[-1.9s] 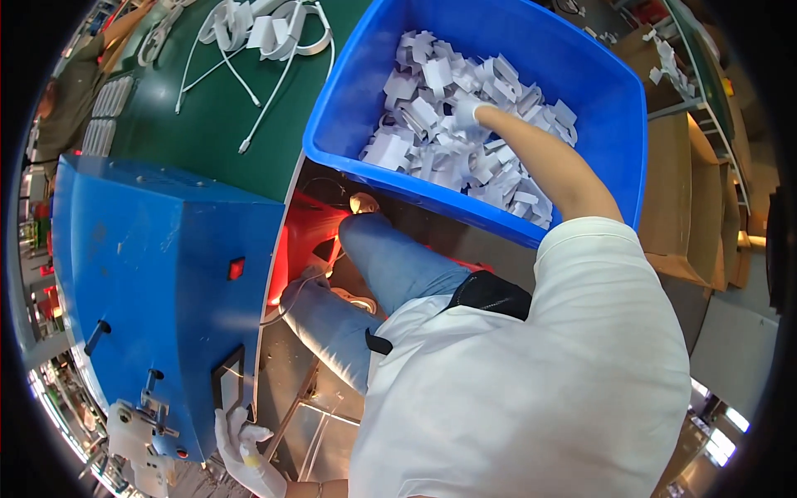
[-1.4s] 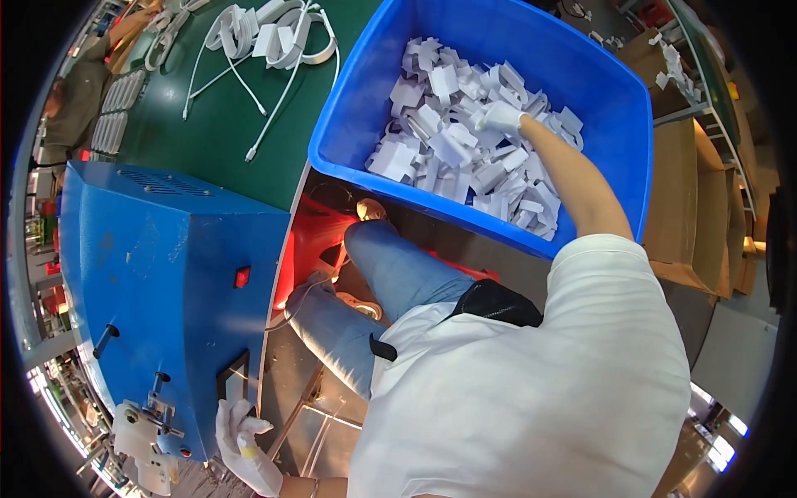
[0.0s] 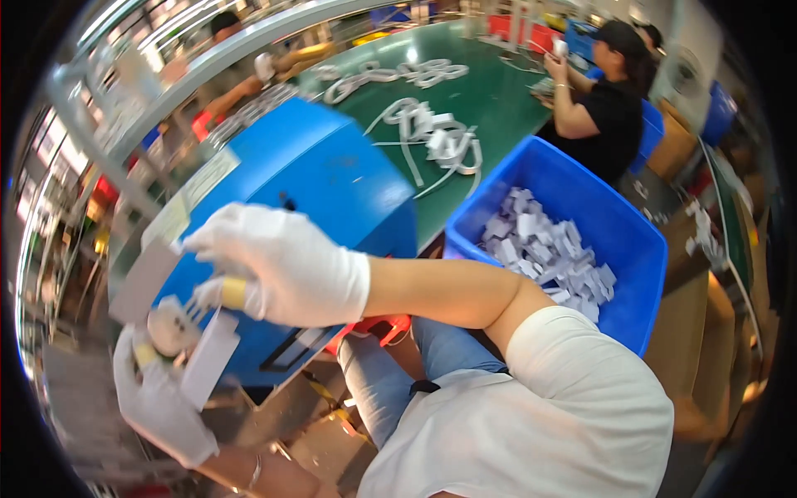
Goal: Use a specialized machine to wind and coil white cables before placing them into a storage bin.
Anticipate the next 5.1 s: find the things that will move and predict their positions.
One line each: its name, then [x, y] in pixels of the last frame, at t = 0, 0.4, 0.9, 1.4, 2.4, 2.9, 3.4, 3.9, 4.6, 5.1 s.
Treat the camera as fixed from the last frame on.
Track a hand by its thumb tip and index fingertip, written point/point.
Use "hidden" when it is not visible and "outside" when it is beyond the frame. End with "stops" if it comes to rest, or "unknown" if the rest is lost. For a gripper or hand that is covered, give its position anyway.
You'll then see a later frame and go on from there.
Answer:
white cardboard cable holder: [178, 314] [194, 306] [199, 288] [210, 280] stops
white cable: hidden hidden hidden hidden outside outside [201, 478] [382, 294] [362, 291] [373, 304]
left hand: [149, 334]/[139, 310] [172, 326]/[157, 305] [176, 306]/[167, 282] [249, 313]/[262, 306] unknown
right hand: [225, 275]/[216, 231] [235, 239]/[228, 206] [237, 240]/[237, 218] [203, 235]/[200, 222] [242, 267]/[212, 245] [226, 327]/[195, 310] [221, 474]/[200, 440] [483, 202]/[444, 220] [412, 271]/[413, 274] [414, 207]/[419, 214]

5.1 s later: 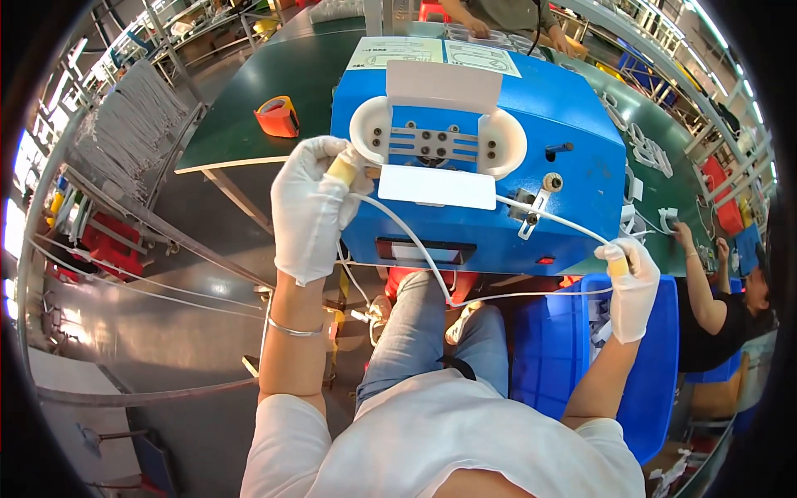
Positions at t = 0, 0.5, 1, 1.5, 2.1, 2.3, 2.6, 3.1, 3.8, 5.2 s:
white cardboard cable holder: [440, 134] [440, 134] [440, 134] [440, 134] [440, 134] [440, 134] [440, 134] [440, 134] [438, 143] [440, 150]
white cable: [548, 291] [574, 329] [590, 313] [635, 312] [563, 184] [537, 173] [498, 185] [497, 165] [432, 138] [437, 137]
left hand: [351, 150]/[352, 154] [360, 157]/[350, 152] [342, 237]/[337, 206] [472, 348]/[479, 339] [453, 354]/[460, 343] [453, 363]/[462, 353] [488, 352]/[500, 341] [425, 97]/[460, 85] [345, 102]/[359, 96] [414, 107]/[415, 87]
right hand: [610, 245]/[604, 251] [648, 174]/[645, 179] [652, 185]/[646, 191] [651, 220]/[647, 233] [598, 213]/[590, 233] [606, 217]/[599, 239] [602, 220]/[593, 240] [566, 85]/[575, 79] [491, 121]/[475, 101] [468, 102]/[456, 83]

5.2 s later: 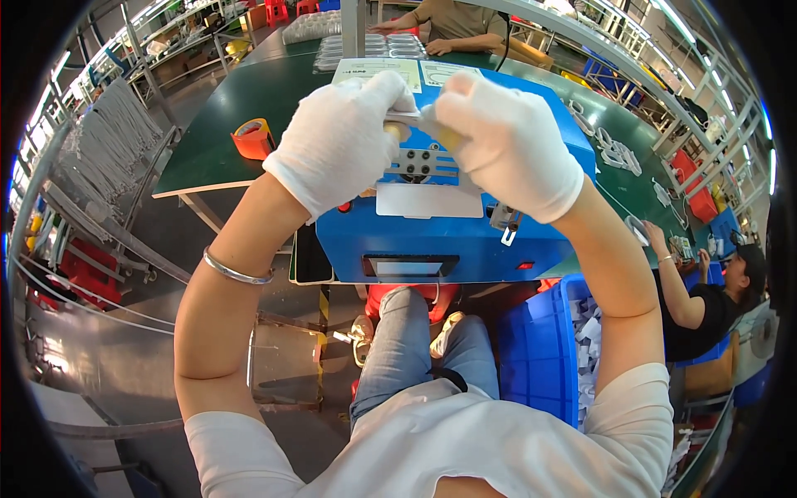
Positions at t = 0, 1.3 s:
left hand: [398, 128]/[398, 108] [424, 208]/[427, 181]
right hand: [449, 121]/[439, 104] [448, 139]/[433, 127]

